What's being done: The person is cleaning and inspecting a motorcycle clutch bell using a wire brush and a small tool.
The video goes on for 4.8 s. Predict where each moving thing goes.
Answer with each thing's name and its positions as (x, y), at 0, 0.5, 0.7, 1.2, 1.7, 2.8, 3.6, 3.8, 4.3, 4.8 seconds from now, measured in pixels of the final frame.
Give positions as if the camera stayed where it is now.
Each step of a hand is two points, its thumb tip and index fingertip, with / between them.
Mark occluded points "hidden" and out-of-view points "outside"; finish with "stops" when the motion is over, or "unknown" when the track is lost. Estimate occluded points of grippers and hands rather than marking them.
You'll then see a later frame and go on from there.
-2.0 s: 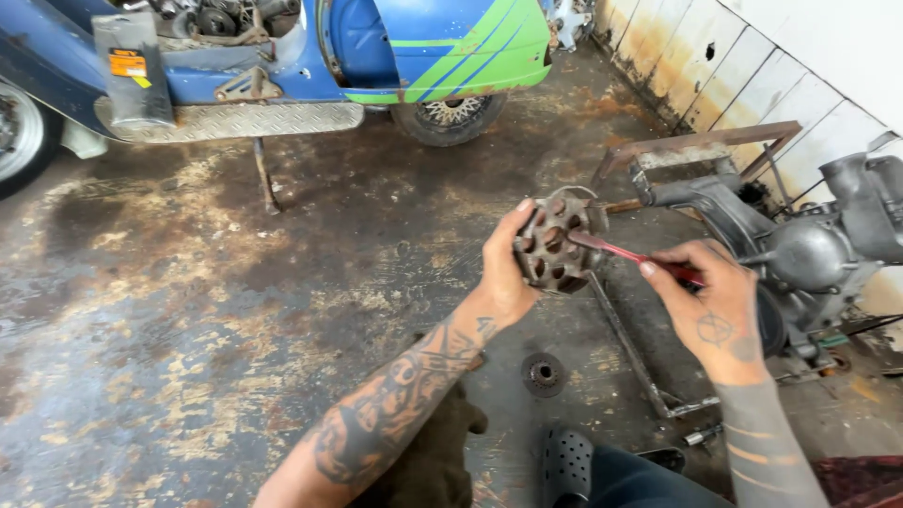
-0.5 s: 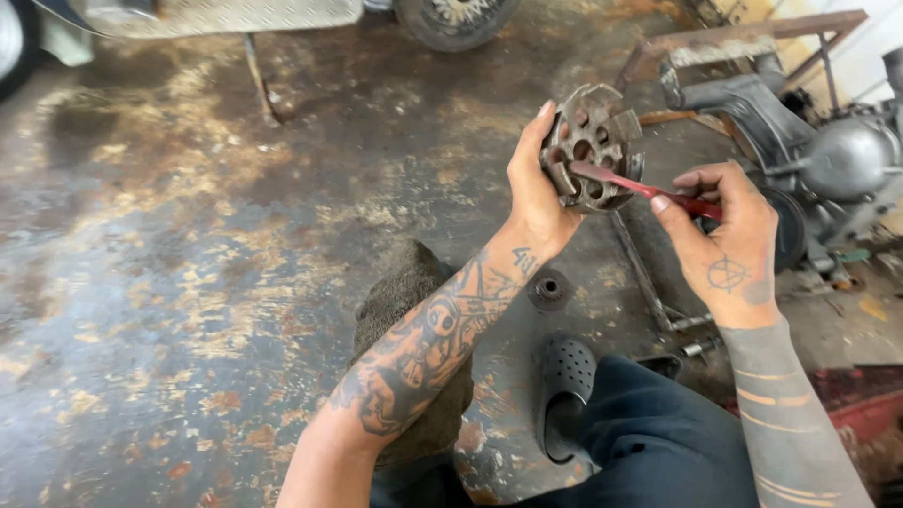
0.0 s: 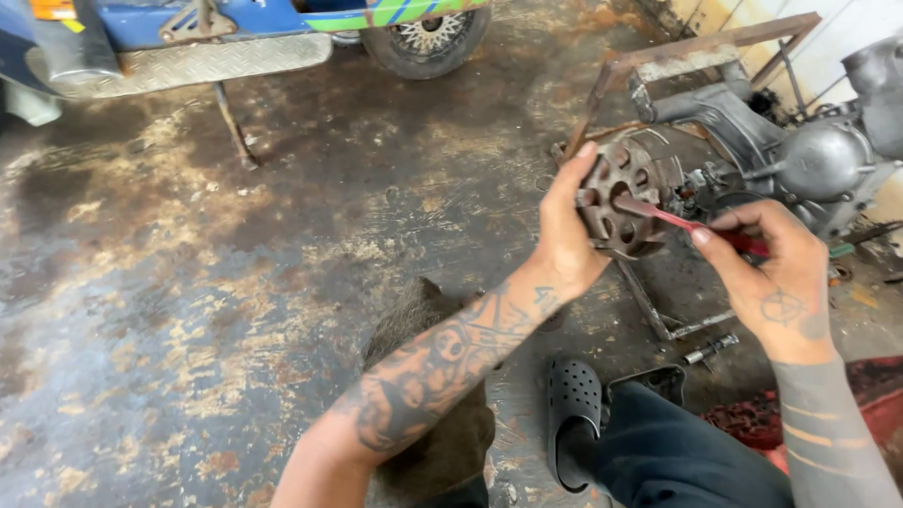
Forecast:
round metal clutch bell with holes: (628, 193) (539, 163) (522, 169) (508, 180) (520, 184) (530, 190) (530, 193) (523, 192) stops
red-handled wire brush: (689, 226) (568, 156) (576, 161) (541, 198) (579, 174) (562, 189) (552, 200) (569, 187) (557, 194) (546, 205)
left hand: (587, 151)/(634, 142) (478, 121)/(530, 114) (458, 135)/(505, 135) (445, 138)/(497, 133) (466, 132)/(524, 136) (480, 139)/(526, 155) (474, 142)/(522, 154) (472, 142)/(521, 151) (468, 140)/(515, 152) (467, 136)/(508, 152)
right hand: (705, 242)/(720, 230) (575, 168)/(601, 162) (585, 171)/(609, 164) (557, 208)/(575, 197) (590, 182)/(611, 176) (568, 201)/(589, 194) (561, 211)/(584, 206) (576, 198)/(597, 194) (568, 204)/(587, 201) (560, 214)/(576, 212)

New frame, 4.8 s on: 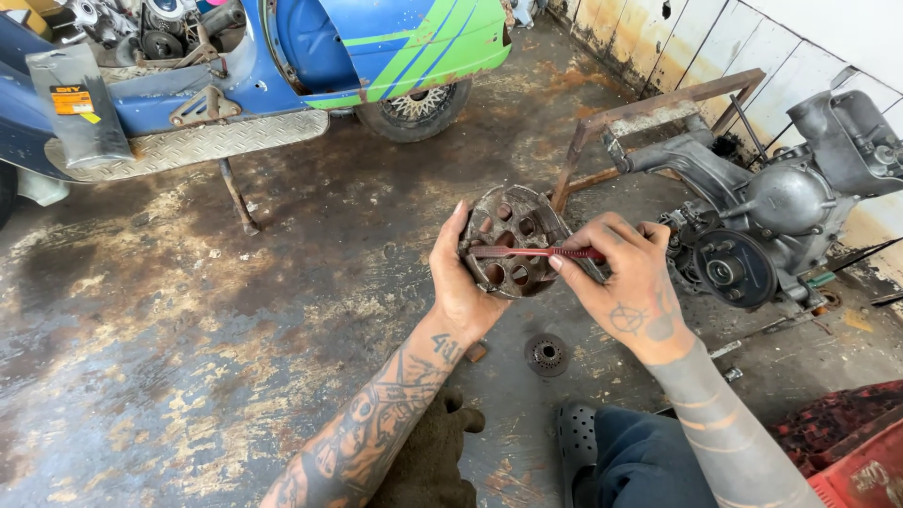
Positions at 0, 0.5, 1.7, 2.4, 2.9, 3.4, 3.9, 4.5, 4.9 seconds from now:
red-handled wire brush: (538, 251) (559, 236) (561, 242) (563, 236) (559, 242) (554, 249) (560, 245) (559, 251) (558, 252)
right hand: (551, 259)/(566, 256) (568, 243)/(586, 242) (573, 250)/(590, 249) (571, 246)/(589, 248) (569, 248)/(589, 247) (565, 258)/(585, 255) (573, 249)/(590, 251) (571, 256)/(588, 256) (570, 259)/(592, 256)

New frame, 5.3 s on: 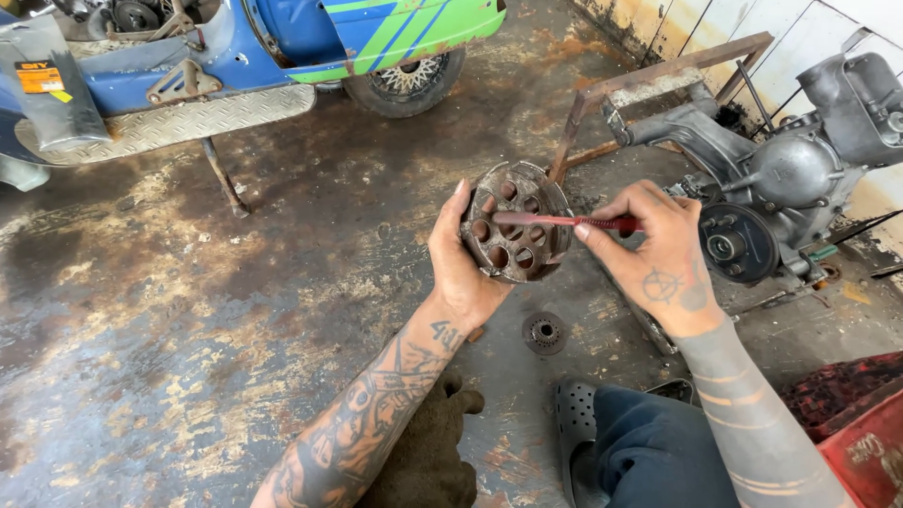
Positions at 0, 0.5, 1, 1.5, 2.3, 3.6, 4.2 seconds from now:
red-handled wire brush: (564, 220) (554, 233) (565, 219) (561, 221) (554, 224) (554, 223) (541, 233)
right hand: (572, 230)/(598, 226) (565, 242)/(587, 238) (576, 224)/(597, 224) (573, 224)/(594, 224) (565, 232)/(583, 230) (563, 230)/(583, 226) (551, 241)/(575, 236)

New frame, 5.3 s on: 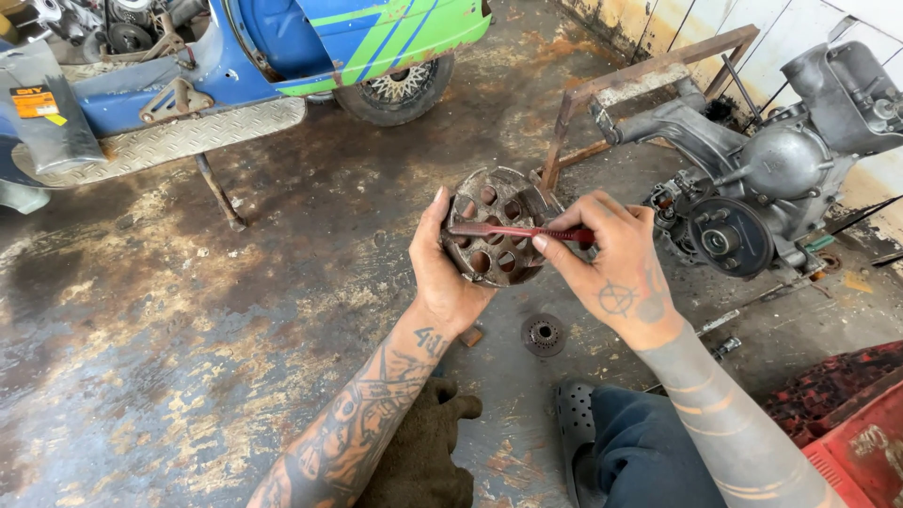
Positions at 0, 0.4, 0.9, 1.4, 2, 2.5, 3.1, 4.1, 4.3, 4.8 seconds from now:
round metal clutch bell with holes: (498, 226) (495, 227) (493, 225) (488, 224) (482, 225) (493, 227) (503, 246) (484, 239) (486, 240) (496, 240)
red-handled wire brush: (522, 231) (527, 225) (524, 237) (538, 255) (551, 249) (569, 247) (571, 200) (557, 239) (539, 271) (600, 220)
left hand: (440, 186)/(489, 187) (434, 186)/(482, 188) (435, 188)/(476, 195) (424, 180)/(478, 183) (424, 182)/(466, 189) (441, 185)/(490, 185) (461, 193)/(510, 194) (450, 236)/(488, 176) (449, 226)/(489, 178) (490, 227)/(503, 181)
right hand: (532, 239)/(554, 234) (535, 235)/(558, 227) (534, 244)/(556, 235) (552, 256)/(571, 251) (566, 251)/(583, 245) (580, 248)/(599, 245) (578, 203)/(600, 207) (574, 244)/(591, 241) (556, 274)/(577, 266) (621, 235)/(636, 221)

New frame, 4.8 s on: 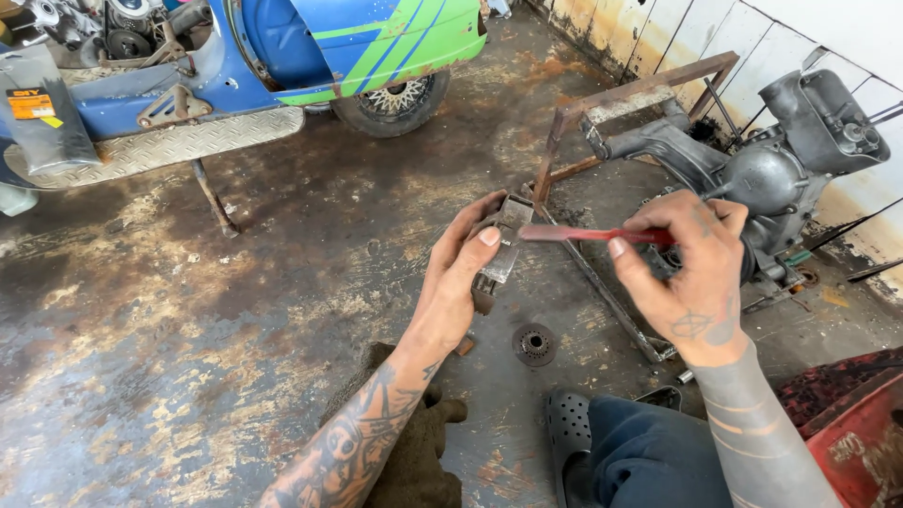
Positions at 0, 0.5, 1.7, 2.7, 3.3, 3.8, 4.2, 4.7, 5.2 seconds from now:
round metal clutch bell with holes: (495, 251) (488, 259) (486, 261) stops
red-handled wire brush: (595, 234) (574, 254) (556, 263) (563, 261) (552, 273) (561, 267) (540, 287) (560, 266) (552, 266)
left hand: (491, 238)/(502, 195) (485, 241)/(488, 197) (476, 248)/(485, 203) stops
right hand: (615, 249)/(630, 236) (597, 263)/(614, 261) (572, 268)/(587, 266) (584, 270)/(603, 266) (574, 282)/(588, 280) (578, 278)/(597, 272) (566, 293)/(585, 289) (576, 281)/(596, 273) (572, 280)/(589, 275)

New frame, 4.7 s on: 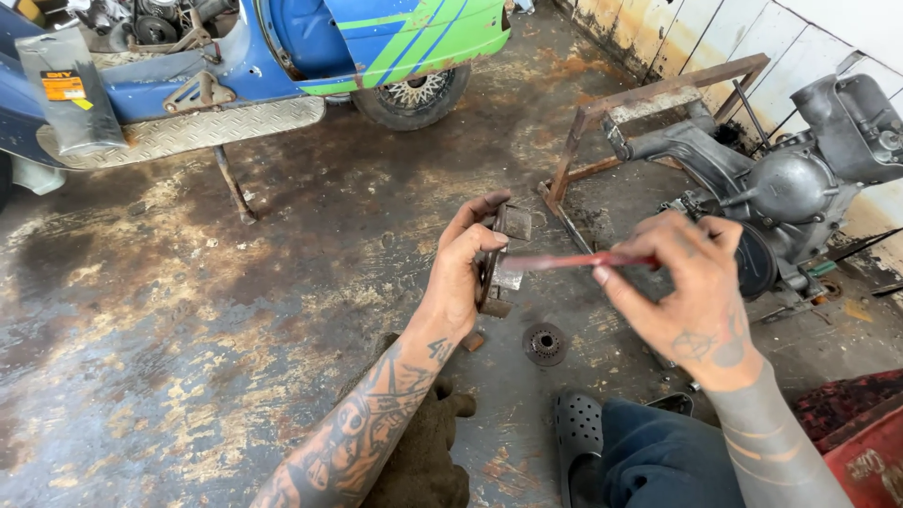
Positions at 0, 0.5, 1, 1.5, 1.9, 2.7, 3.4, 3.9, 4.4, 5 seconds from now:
round metal clutch bell with holes: (501, 258) (500, 257) (504, 257) (502, 257) (499, 255) (481, 253) (464, 257) (452, 253) (447, 262) (454, 282)
red-handled wire brush: (578, 260) (570, 259) (554, 279) (576, 254) (563, 269) (533, 250) (512, 245) stops
left hand: (493, 240)/(510, 196) (493, 240)/(509, 194) (496, 241)/(515, 197) (495, 239)/(512, 196) (499, 239)/(511, 194) (480, 230)/(490, 204) (459, 232)/(471, 207) (446, 226)/(448, 204) (441, 231)/(448, 205) (445, 246)/(458, 221)
right hand: (594, 276)/(615, 268) (590, 275)/(607, 269) (580, 290)/(596, 282) (590, 276)/(612, 267) (579, 281)/(595, 272) (546, 258)/(560, 253) (525, 253)/(540, 248) (521, 259)/(532, 253) (521, 265)/(538, 256) (520, 258)/(535, 246)

